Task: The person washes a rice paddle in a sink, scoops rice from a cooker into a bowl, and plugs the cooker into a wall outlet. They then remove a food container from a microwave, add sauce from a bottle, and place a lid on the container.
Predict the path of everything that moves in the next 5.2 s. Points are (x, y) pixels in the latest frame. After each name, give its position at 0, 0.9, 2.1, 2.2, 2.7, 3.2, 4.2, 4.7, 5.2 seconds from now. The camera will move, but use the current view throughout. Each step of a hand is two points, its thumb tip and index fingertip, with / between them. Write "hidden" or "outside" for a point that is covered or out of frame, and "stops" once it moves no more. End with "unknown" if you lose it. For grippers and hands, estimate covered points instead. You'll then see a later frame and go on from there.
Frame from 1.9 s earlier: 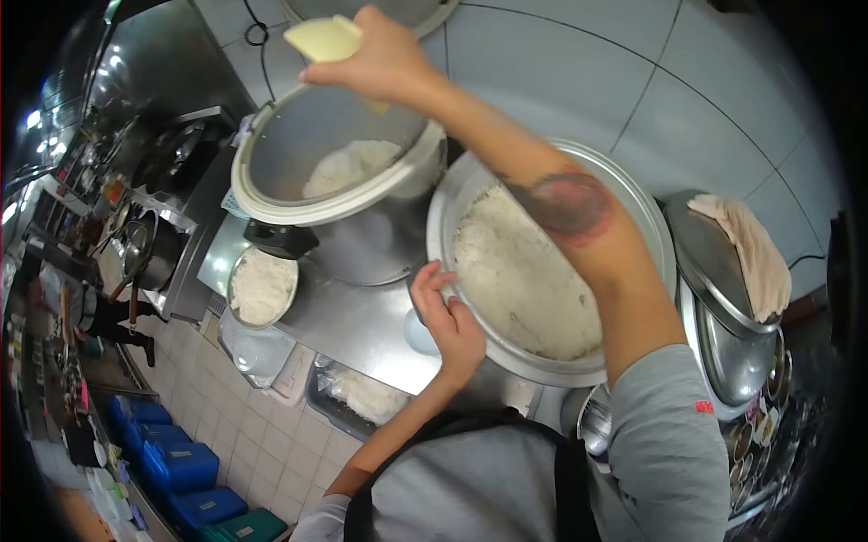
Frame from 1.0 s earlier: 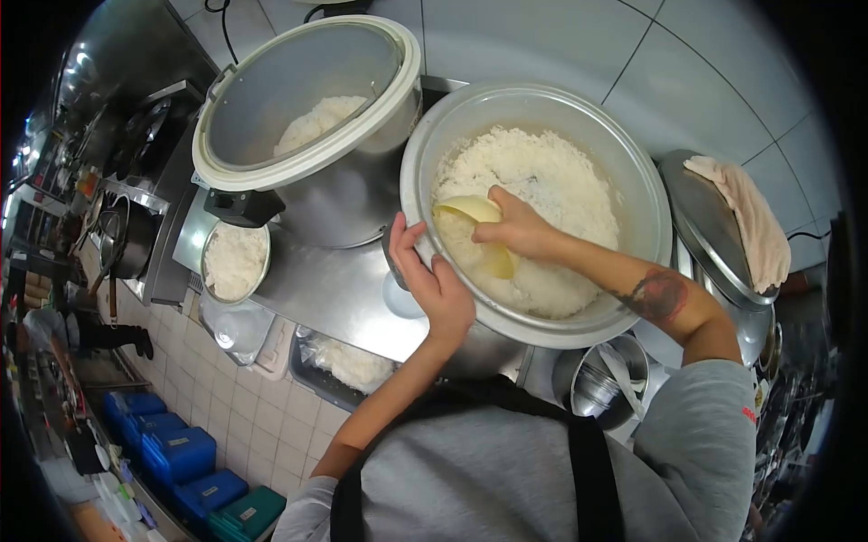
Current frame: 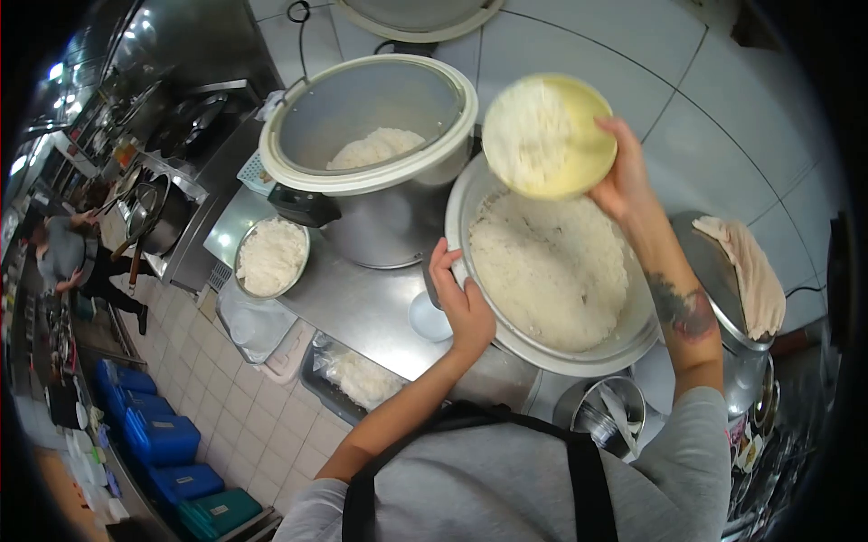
yellow plastic bowl: (549, 135) (730, 460) (644, 443) (644, 443) (644, 443) (644, 443) (644, 443) hidden hidden
empty gray plastic tub: hidden hidden hidden hidden hidden (537, 461) (484, 464) (492, 484) (492, 484)
left hand: (465, 283)/(459, 252) (470, 283)/(462, 253) (452, 466)/(445, 472) (462, 448)/(455, 449) (511, 400)/(508, 390) (494, 473)/(495, 468) (442, 470)/(441, 466) unknown
right hand: (595, 120)/(565, 117) (741, 508)/(749, 473) (635, 478)/(622, 473) (608, 478)/(600, 475) (580, 433)/(577, 432) (574, 476)/(577, 472) (503, 527)/(500, 525) unknown

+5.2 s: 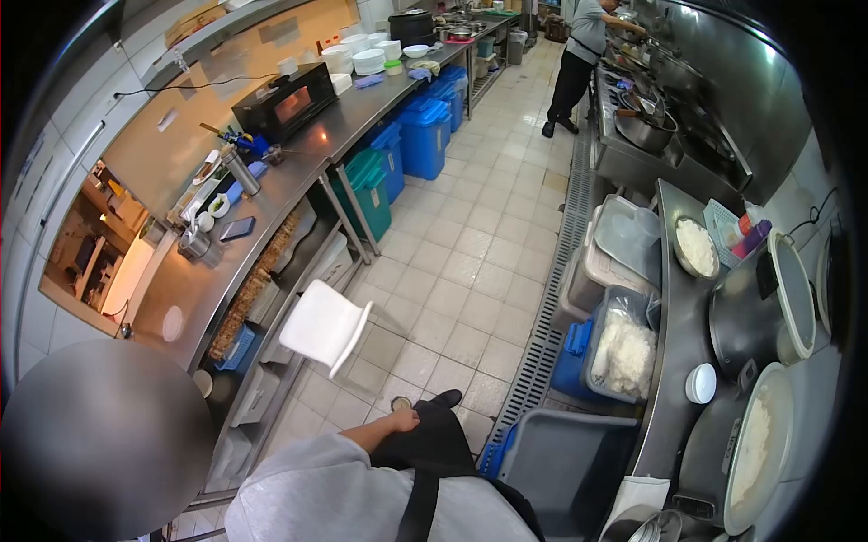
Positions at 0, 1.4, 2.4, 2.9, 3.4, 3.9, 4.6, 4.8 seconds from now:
yellow plastic bowl: hidden (773, 466) (679, 415) hidden hidden hidden hidden hidden
left hand: (417, 419)/(415, 419) (742, 383)/(759, 381) (668, 415)/(687, 431) (425, 296)/(407, 303) (341, 176)/(331, 173) (323, 68)/(317, 61) (331, 67)/(325, 67) (329, 74)/(329, 75)
right hand: outside/(614, 539) (782, 428)/(791, 448) (652, 440)/(637, 441) (434, 221)/(428, 225) (353, 141)/(355, 146) (349, 99)/(351, 90) (336, 98)/(334, 90) (325, 97)/(322, 93)

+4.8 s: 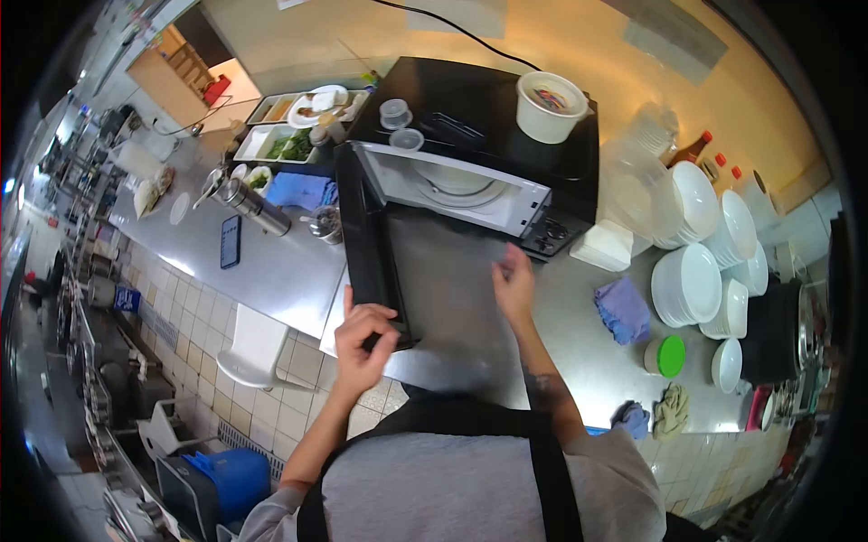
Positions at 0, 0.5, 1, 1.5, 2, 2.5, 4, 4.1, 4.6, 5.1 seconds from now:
black microwave door: (369, 251) (331, 244) stops
clear plastic microwave cover: (454, 180) (444, 178) (425, 226) (692, 191) (642, 183) stops
purple cloth: (623, 310) (623, 310) (623, 310) (623, 310) (623, 310) (623, 310) (599, 309) (580, 321) (564, 327) (564, 327)
left hand: (395, 334)/(391, 336) (349, 349)/(344, 340) (381, 350)/(381, 343) (377, 331)/(376, 323) (386, 341)/(385, 331) (367, 358)/(367, 351) (412, 168)/(406, 171) (420, 160)/(413, 157) (430, 150)/(428, 141) (428, 158)/(428, 149)
right hand: (494, 264)/(515, 244) (485, 150)/(492, 153) (470, 252)/(478, 239) (691, 267)/(720, 257) (657, 232)/(653, 196) (476, 183)/(474, 186) (599, 307)/(605, 312) (582, 319)/(587, 321) (471, 195)/(473, 192) (475, 172)/(480, 168)

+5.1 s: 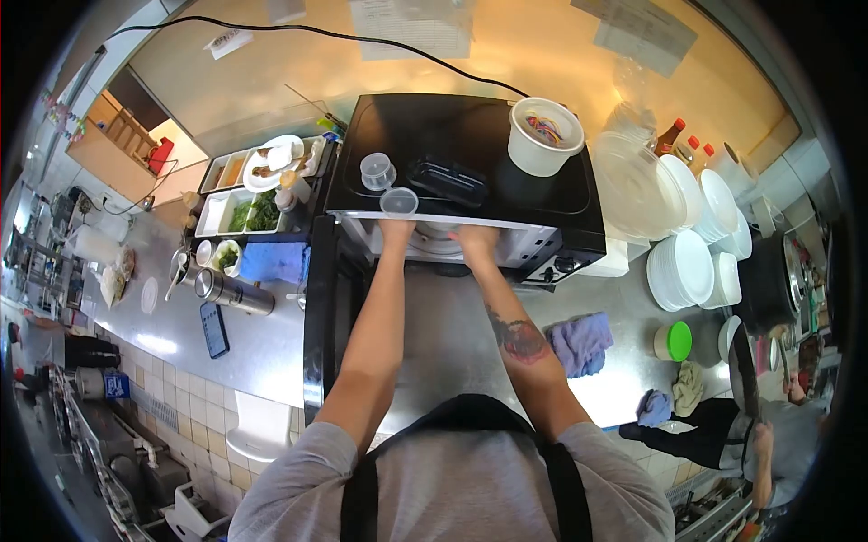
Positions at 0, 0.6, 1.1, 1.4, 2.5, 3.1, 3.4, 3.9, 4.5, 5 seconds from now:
black microwave door: (325, 312) (325, 312) (325, 312) (352, 317) (415, 244) (435, 242) stops
purple cloth: (580, 344) (580, 344) (581, 343) (627, 345) (617, 341) (617, 341) (617, 341) (617, 341) (617, 341) hidden
white paper bowl of chicken: (435, 233) (492, 360) (517, 400) (517, 400) (587, 394) (483, 412) (419, 451) (260, 512) (166, 423) (172, 343)
left hand: (411, 206)/(409, 196) (453, 370)/(454, 363) (456, 452)/(455, 431) (391, 435)/(388, 411) (555, 250)/(532, 202) (454, 391)/(451, 396) (388, 432)/(393, 435) (238, 508)/(248, 513) (151, 423)/(159, 427) (131, 402)/(135, 394)
right hand: (466, 214)/(469, 207) (514, 375)/(513, 379) (586, 356)/(592, 351) (592, 342)/(592, 335) (606, 390)/(598, 375) (518, 393)/(500, 381) (462, 423)/(442, 413) (278, 487)/(271, 483) (172, 417)/(171, 412) (172, 354)/(176, 350)

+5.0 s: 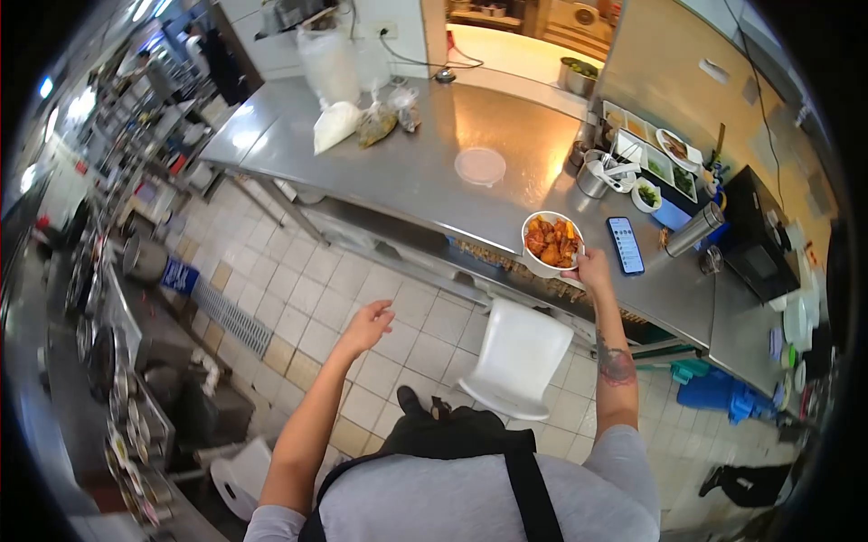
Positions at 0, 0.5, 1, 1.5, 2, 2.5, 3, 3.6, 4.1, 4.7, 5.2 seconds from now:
white paper bowl of chicken: (552, 243) (562, 214) (555, 186) stops
steel bowl of limes: (576, 76) (576, 76) (576, 76) (576, 76) (581, 81) (553, 68) (540, 62) stops
white plastic condiment basket: hidden hidden hidden (595, 60) (595, 60) (595, 60) (603, 80) stops
left hand: (392, 313)/(392, 300) (419, 219)/(424, 213) (450, 120)/(448, 114) (485, 105)/(482, 97) (485, 108)/(484, 103) stops
right hand: (577, 258)/(571, 255) (576, 229)/(569, 230) (569, 200)/(564, 207) (531, 81)/(534, 83) (596, 66)/(606, 76) (584, 63)/(590, 71) (604, 87)/(606, 91) (602, 55)/(607, 57) (618, 59)/(624, 61) (627, 53)/(628, 55) (625, 30)/(628, 33)

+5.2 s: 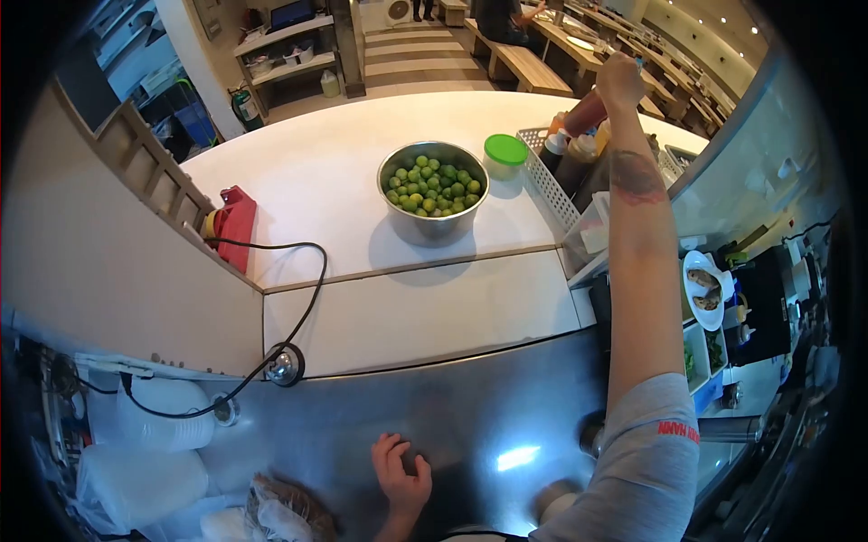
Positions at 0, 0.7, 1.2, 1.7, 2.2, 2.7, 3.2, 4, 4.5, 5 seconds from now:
red sauce squeeze bottle: (587, 114) (545, 533) outside outside outside outside outside outside outside (576, 238)
left hand: (416, 459)/(407, 448) outside/(378, 538) outside outside outside outside outside outside outside (595, 259)/(570, 235)
right hand: (611, 64)/(612, 66) (741, 461)/(751, 401) outside outside outside outside outside outside outside (700, 529)/(709, 515)

